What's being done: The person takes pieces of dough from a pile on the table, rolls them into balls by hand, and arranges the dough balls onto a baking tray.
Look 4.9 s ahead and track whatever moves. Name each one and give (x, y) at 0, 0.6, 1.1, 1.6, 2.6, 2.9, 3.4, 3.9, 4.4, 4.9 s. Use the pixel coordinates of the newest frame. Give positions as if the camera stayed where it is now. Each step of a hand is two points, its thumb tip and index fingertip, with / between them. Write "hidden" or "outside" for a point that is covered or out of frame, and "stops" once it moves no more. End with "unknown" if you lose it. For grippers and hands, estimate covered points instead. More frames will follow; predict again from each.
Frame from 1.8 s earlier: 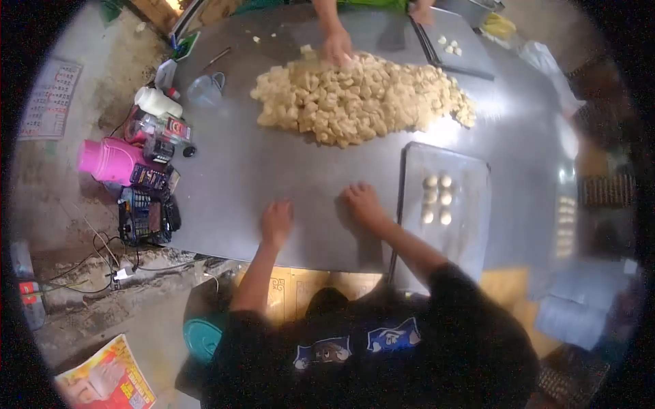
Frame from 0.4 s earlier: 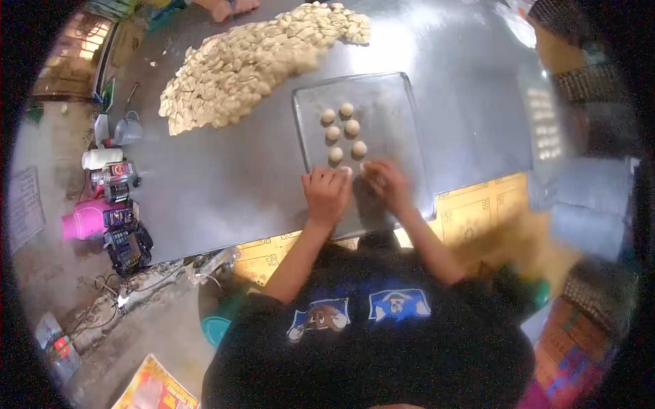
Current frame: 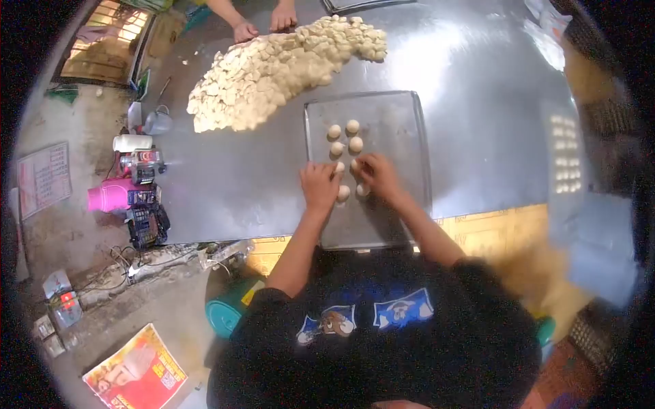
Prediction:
dough ball: hidden hidden (220, 98) (231, 196) hidden hidden (272, 198) (344, 209) (341, 204) (341, 204)
dough ball: hidden hidden hidden (245, 83) hidden hidden (305, 207) (361, 207) (357, 201) (357, 201)
dough ball: hidden hidden hidden hidden hidden hidden hidden hidden (249, 70) (233, 197)
left hand: (345, 173)/(339, 165) (318, 162)/(311, 155) (225, 97)/(224, 98) (236, 198)/(231, 192) (231, 189)/(233, 188) (245, 196)/(240, 191) (277, 203)/(274, 195) (345, 211)/(339, 202) (261, 66)/(258, 60) (237, 192)/(237, 201)
right hand: (362, 171)/(362, 159) (367, 197)/(366, 185) (328, 163)/(333, 157) (241, 90)/(245, 86) (269, 182)/(263, 171) (272, 193)/(268, 185) (309, 216)/(303, 202) (366, 217)/(365, 203) (398, 214)/(400, 211) (260, 92)/(266, 82)

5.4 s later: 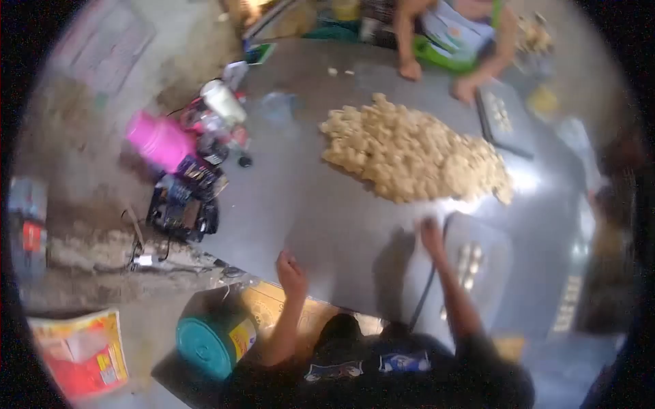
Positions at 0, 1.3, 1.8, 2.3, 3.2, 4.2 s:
dough ball: hidden hidden hidden (375, 274) (440, 324) (440, 324)
dough ball: hidden hidden hidden (423, 305) (452, 324) (452, 324)
left hand: (301, 261)/(295, 253) (331, 269)/(331, 261) (351, 271)/(347, 263) (380, 285)/(381, 275) (452, 239)/(445, 236) (369, 297)/(367, 294)
right hand: (416, 226)/(419, 222) (394, 266)/(393, 253) (378, 272)/(377, 262) (420, 310)/(425, 298) (477, 328)/(483, 322) (442, 165)/(446, 158)

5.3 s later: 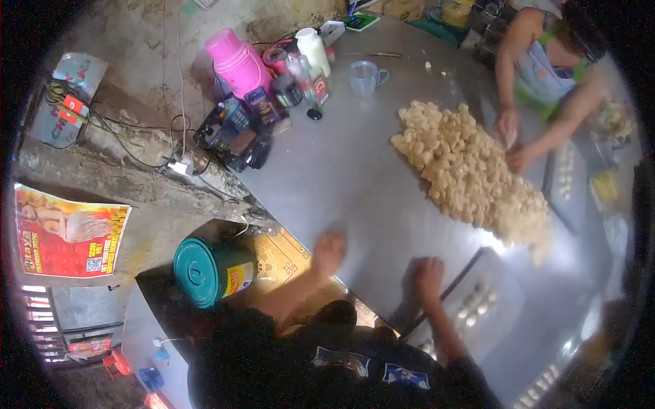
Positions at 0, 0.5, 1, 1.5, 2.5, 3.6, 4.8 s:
dough ball: hidden hidden hidden (378, 229) (500, 302) stops
dough ball: hidden hidden hidden (427, 265) (509, 308) hidden (507, 310)
left hand: (342, 239)/(344, 231) (364, 243)/(365, 235) (387, 247)/(386, 232) (381, 240)/(384, 233) (518, 287)/(519, 280) (398, 278)/(395, 270) (345, 232)/(345, 224)
right hand: (420, 266)/(426, 255) (409, 262)/(410, 252) (403, 257)/(404, 249) (426, 269)/(429, 260) (515, 323)/(522, 318) (529, 215)/(534, 212) (430, 260)/(432, 247)

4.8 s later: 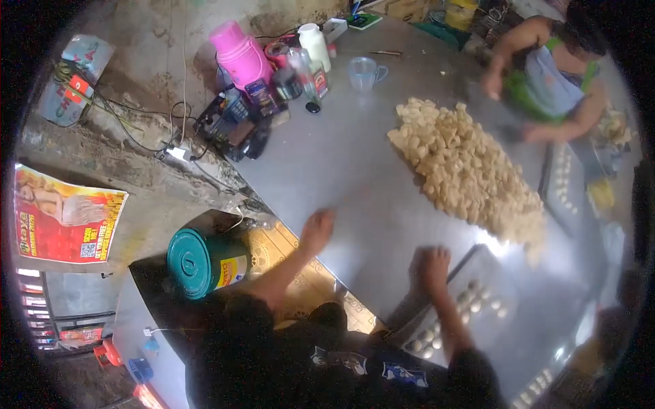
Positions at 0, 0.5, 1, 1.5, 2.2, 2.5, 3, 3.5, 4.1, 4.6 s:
dough ball: hidden hidden (351, 221) (498, 314) (488, 312) stops
dough ball: hidden hidden (419, 259) (503, 322) (493, 320) stops
dough ball: hidden hidden hidden hidden (526, 213) (461, 243) (310, 238) hidden hidden hidden
left hand: (338, 224)/(339, 216) (342, 242)/(344, 233) (364, 233)/(366, 218) (499, 322)/(500, 317) (530, 223)/(526, 215) (467, 243)/(463, 239) (330, 237)/(325, 231) (346, 232)/(345, 223) (366, 221)/(366, 215) (362, 230)/(364, 224)
right hand: (423, 256)/(426, 243) (410, 268)/(416, 257) (419, 261)/(423, 254) (501, 328)/(507, 325) (491, 357)/(495, 356) (518, 289)/(525, 284) (477, 228)/(480, 226) (415, 252)/(420, 239) (408, 236)/(409, 222) (406, 254)/(409, 237)

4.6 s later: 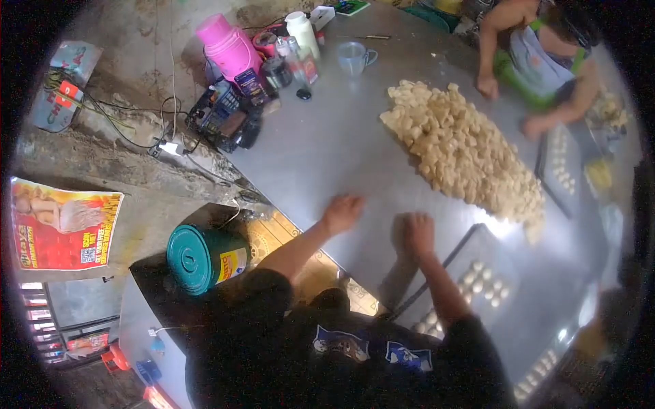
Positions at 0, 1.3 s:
left hand: (359, 214)/(361, 208) (485, 313)/(491, 305)
right hand: (405, 235)/(407, 219) (488, 317)/(495, 312)

